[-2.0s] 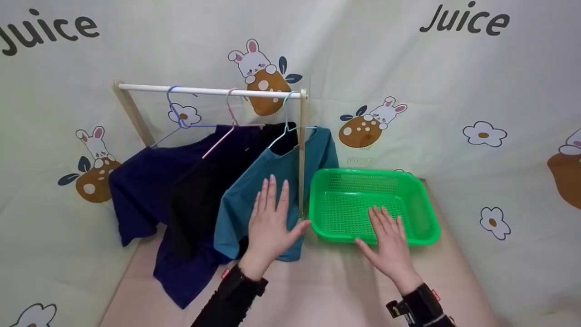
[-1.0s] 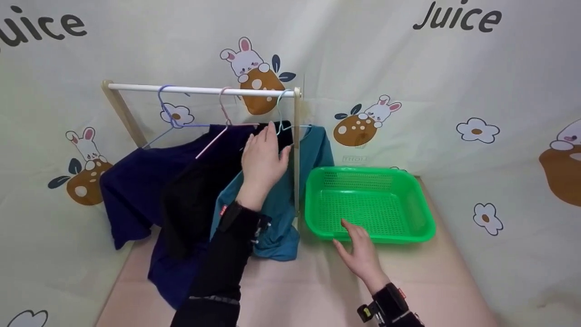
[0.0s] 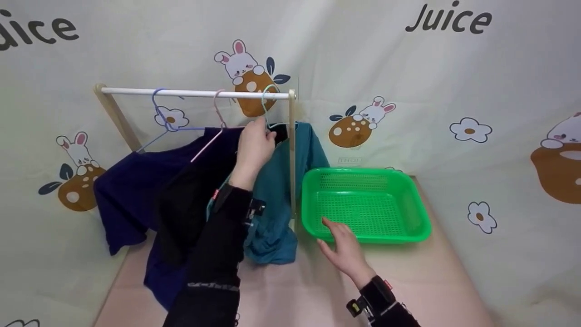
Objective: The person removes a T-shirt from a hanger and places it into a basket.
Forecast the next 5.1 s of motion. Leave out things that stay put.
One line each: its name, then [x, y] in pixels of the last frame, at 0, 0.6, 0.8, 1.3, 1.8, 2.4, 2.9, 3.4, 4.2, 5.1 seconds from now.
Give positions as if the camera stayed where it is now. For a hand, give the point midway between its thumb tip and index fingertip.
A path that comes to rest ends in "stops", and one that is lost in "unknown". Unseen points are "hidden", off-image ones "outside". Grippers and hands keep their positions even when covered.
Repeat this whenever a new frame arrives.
teal T-shirt: [272, 193] [256, 194] [253, 201] [245, 217] [239, 226] [232, 216] [248, 222] [262, 230] [275, 231] [310, 236]
light blue hanger: [270, 129] [235, 135] [230, 144] [221, 177] [208, 199] [194, 184] [224, 185] [245, 194] [247, 191] [269, 191]
left hand: [268, 133] [233, 132] [228, 143] [219, 176] [206, 194] [193, 180] [226, 182] [246, 189] [237, 186] [261, 182]
right hand: [317, 232] [321, 231] [323, 231] [324, 224] [323, 221] [332, 204] [336, 192] [336, 201] [371, 207] [387, 204]

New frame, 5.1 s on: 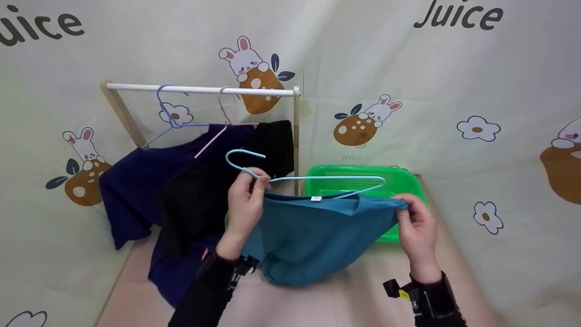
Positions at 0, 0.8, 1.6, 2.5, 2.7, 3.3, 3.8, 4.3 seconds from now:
teal T-shirt: [313, 234] [300, 252] stops
light blue hanger: [272, 188] [277, 197] [237, 183] [224, 165] [219, 167] [237, 150] [251, 138] [262, 144]
left hand: [264, 179] [261, 183] [215, 173] [203, 155] [197, 158] [229, 141] [246, 123] [259, 129]
right hand: [391, 203] [352, 230] [363, 246] [382, 253] [382, 254] [382, 243] [369, 246] [352, 251]

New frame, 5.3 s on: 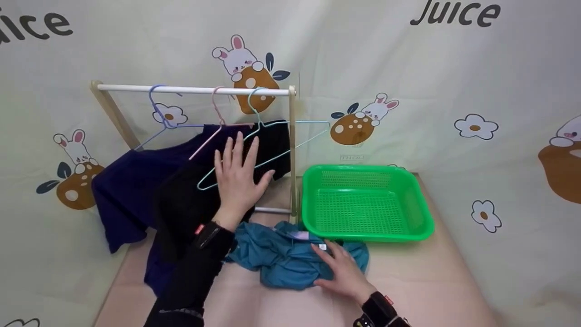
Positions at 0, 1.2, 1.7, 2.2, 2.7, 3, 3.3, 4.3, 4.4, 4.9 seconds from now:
teal T-shirt: [295, 257] [295, 257] [291, 256] [291, 234] [353, 189] [380, 192] [380, 204] stops
left hand: [261, 157] [265, 211] unknown
right hand: [310, 265] [313, 261] [311, 250] [315, 225] [381, 183] [401, 175] [406, 181] [393, 202] [391, 204] [381, 217]

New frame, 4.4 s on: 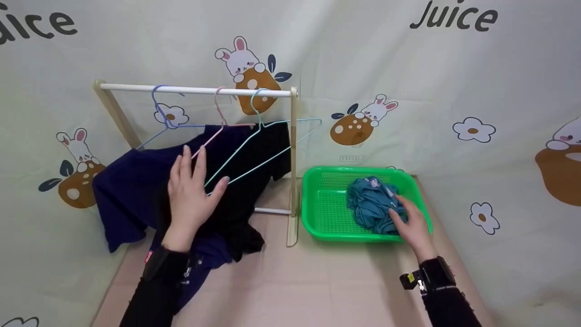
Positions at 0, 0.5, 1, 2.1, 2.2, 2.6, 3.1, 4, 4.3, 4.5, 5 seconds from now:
black T-shirt: [231, 196] [231, 196] [231, 196] [234, 183] [234, 182] [229, 187] [228, 204] [225, 230] [232, 232] [239, 231] [260, 238]
pink hanger: [221, 129] [221, 129] [221, 129] [216, 122] [213, 121] [203, 131] [197, 163] [202, 212] [218, 222] [229, 225] [251, 231]
left hand: [211, 167] [219, 143] [223, 134] [210, 126] [206, 126] [199, 133] [193, 162] [195, 211] [211, 222] [224, 225] [249, 230]
right hand: [390, 205] [380, 218] [369, 225] [347, 232] [347, 233] [344, 234] [342, 232] [335, 233] [328, 233] [324, 233] [319, 233]

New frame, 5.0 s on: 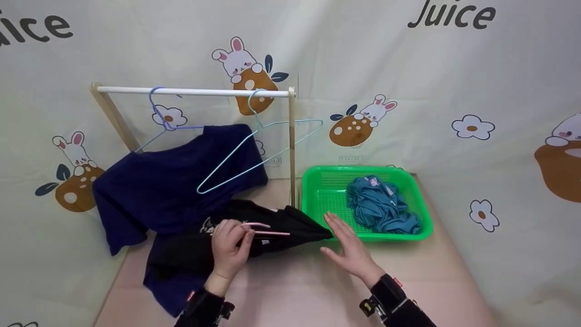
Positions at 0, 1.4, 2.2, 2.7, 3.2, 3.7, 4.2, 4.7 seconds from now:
black T-shirt: [257, 240] [270, 243] [271, 249] [277, 252] stops
pink hanger: [250, 233] [256, 230] [264, 225] [274, 223] [279, 221] [272, 217] [257, 206] [218, 198]
left hand: [248, 232] [245, 226] [251, 219] [261, 214] [264, 212] [250, 207] [228, 202] [190, 194]
right hand: [320, 235] [345, 239] [346, 237] [337, 243] [332, 250] [338, 255] [339, 258] [346, 259]

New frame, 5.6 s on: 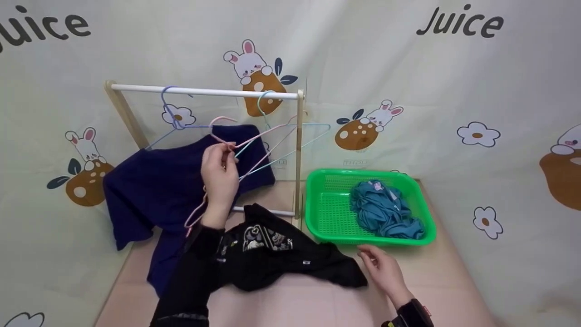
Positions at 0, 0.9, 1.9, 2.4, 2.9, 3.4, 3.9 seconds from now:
pink hanger: [241, 163] [262, 149] [275, 150] stops
left hand: [229, 153] [259, 127] [268, 135] [266, 150] [257, 176] [241, 191] [229, 202]
right hand: [356, 254] [355, 257] [349, 256] [335, 255] [318, 258] [304, 267] [305, 266]

